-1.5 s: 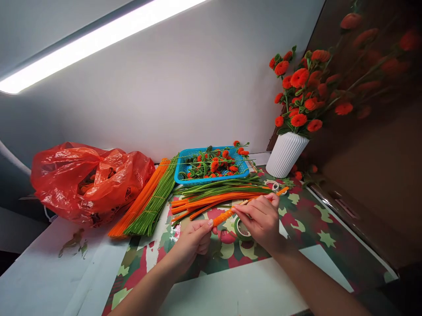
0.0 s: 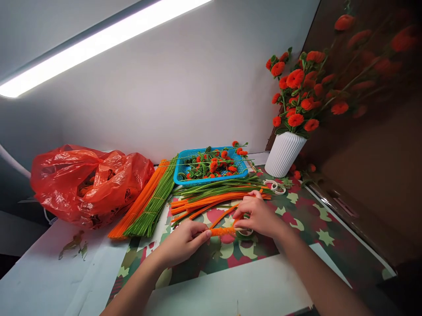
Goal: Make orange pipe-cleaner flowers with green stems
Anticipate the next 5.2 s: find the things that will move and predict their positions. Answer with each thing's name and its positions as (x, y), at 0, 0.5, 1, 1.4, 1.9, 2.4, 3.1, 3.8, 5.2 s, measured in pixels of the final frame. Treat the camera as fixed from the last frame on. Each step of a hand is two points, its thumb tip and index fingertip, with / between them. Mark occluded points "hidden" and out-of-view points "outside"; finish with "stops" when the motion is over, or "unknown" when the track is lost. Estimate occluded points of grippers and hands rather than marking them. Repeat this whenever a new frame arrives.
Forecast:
wooden sticks wound with orange pipe cleaner: (223, 232) (222, 216) (222, 215) (228, 236) (225, 239) (221, 218) (222, 212) (220, 218) (222, 223)
left hand: (213, 232)/(204, 248) (214, 220)/(210, 238) (210, 221)/(208, 237) (215, 236)/(207, 253) (214, 238)/(206, 257) (213, 222)/(206, 240) (210, 217)/(210, 232) (213, 221)/(210, 238) (215, 224)/(208, 241)
right hand: (232, 224)/(236, 223) (234, 202)/(235, 209) (235, 211)/(238, 213) (243, 238)/(241, 232) (237, 235)/(235, 231) (231, 207)/(235, 209) (236, 199)/(239, 204) (224, 218)/(224, 217) (230, 213)/(230, 216)

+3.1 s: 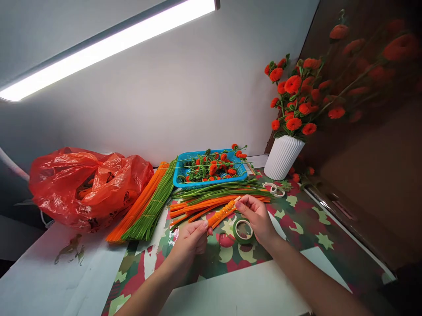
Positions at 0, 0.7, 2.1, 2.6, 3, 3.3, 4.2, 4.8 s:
wooden sticks wound with orange pipe cleaner: (221, 215) (219, 221) (221, 226) (218, 219) (225, 245) (228, 252) (218, 219) (227, 243)
left hand: (210, 221)/(209, 236) (212, 225)/(209, 242) (214, 228)/(207, 245) (210, 222)/(210, 237) (214, 242)/(212, 262) (218, 250)/(213, 267) (210, 222)/(209, 236) (216, 241)/(211, 260)
right hand: (235, 202)/(238, 207) (223, 221)/(223, 220) (229, 216)/(230, 219) (229, 217)/(227, 220) (238, 250)/(238, 250) (238, 253)/(234, 255) (231, 214)/(225, 213) (232, 230)/(230, 224)

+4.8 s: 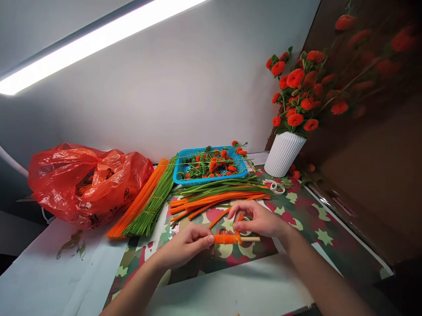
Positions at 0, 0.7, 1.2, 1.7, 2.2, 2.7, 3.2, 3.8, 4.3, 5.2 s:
wooden sticks wound with orange pipe cleaner: (227, 239) (221, 214) (229, 242) (225, 232) (222, 215) (223, 215) (223, 215) (222, 212) (223, 217) (222, 220)
left hand: (216, 237)/(210, 256) (211, 220)/(211, 234) (213, 240)/(211, 259) (214, 232)/(207, 249) (214, 219)/(210, 236) (213, 219)/(212, 234) (213, 218)/(212, 235) (211, 217)/(210, 234) (214, 223)/(208, 237) (214, 223)/(209, 239)
right hand: (232, 227)/(230, 220) (234, 207)/(244, 210) (249, 244)/(245, 232) (236, 228)/(237, 222) (240, 204)/(238, 210) (241, 200)/(243, 192) (238, 198)/(241, 187) (234, 202)/(234, 207) (236, 203)/(234, 209) (228, 218)/(227, 216)

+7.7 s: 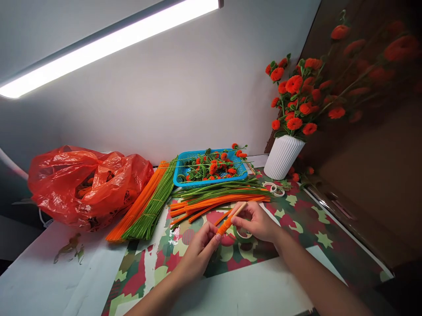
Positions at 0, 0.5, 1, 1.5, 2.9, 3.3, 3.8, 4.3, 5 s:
wooden sticks wound with orange pipe cleaner: (225, 226) (227, 229) (225, 232) (226, 232) (224, 227) (221, 233) (217, 227) (216, 233) (215, 230)
left hand: (221, 233)/(217, 240) (222, 235)/(217, 243) (225, 236)/(219, 243) (224, 237)/(219, 243) (210, 228)/(214, 225) (216, 235)/(218, 235) (212, 225)/(213, 221) (216, 234)/(215, 233) (217, 229)/(215, 231)
right hand: (231, 220)/(231, 221) (231, 230)/(229, 226) (228, 236)/(226, 231) (226, 236)/(227, 233) (230, 226)/(228, 238) (222, 233)/(229, 246) (222, 228)/(228, 238) (220, 230)/(216, 247) (216, 231)/(216, 243)

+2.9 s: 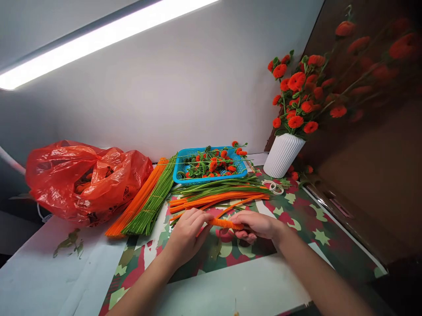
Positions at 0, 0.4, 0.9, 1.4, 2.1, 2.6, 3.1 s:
wooden sticks wound with orange pipe cleaner: (223, 224) (220, 230) (216, 224) (215, 229) (214, 227) (214, 228) (216, 231)
left hand: (210, 224)/(214, 221) (215, 231)/(217, 231) (211, 222)/(212, 218) (215, 230)/(214, 229) (216, 226)/(214, 228) (214, 232)/(217, 213) (216, 229)/(212, 223)
right hand: (229, 223)/(227, 235) (221, 229)/(228, 243) (221, 225)/(227, 235) (219, 227)/(215, 243) (216, 227)/(215, 239) (218, 230)/(220, 243) (219, 223)/(217, 242)

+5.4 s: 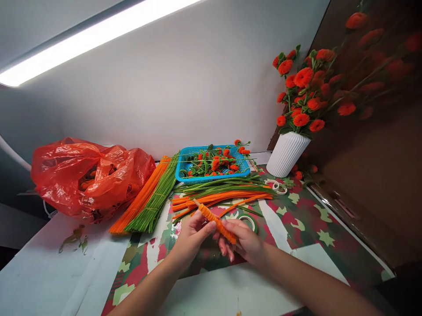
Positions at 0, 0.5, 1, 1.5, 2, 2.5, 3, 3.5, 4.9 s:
wooden sticks wound with orange pipe cleaner: (217, 222) (214, 222) (214, 221) (214, 224) (213, 219) (213, 219) (216, 222) (215, 219) (212, 259)
left hand: (217, 221)/(217, 221) (218, 225)/(220, 221) (215, 223)/(220, 221) (216, 224)/(223, 223) (215, 219)/(216, 214) (214, 218)/(213, 219) (206, 213)/(205, 202) (209, 211)/(206, 206) (195, 214)/(184, 240)
right hand: (222, 221)/(217, 238) (218, 226)/(230, 246) (220, 228)/(228, 244) (220, 230)/(217, 248) (221, 221)/(221, 238) (217, 228)/(223, 240) (220, 222)/(226, 240) (217, 224)/(223, 241) (210, 254)/(208, 273)

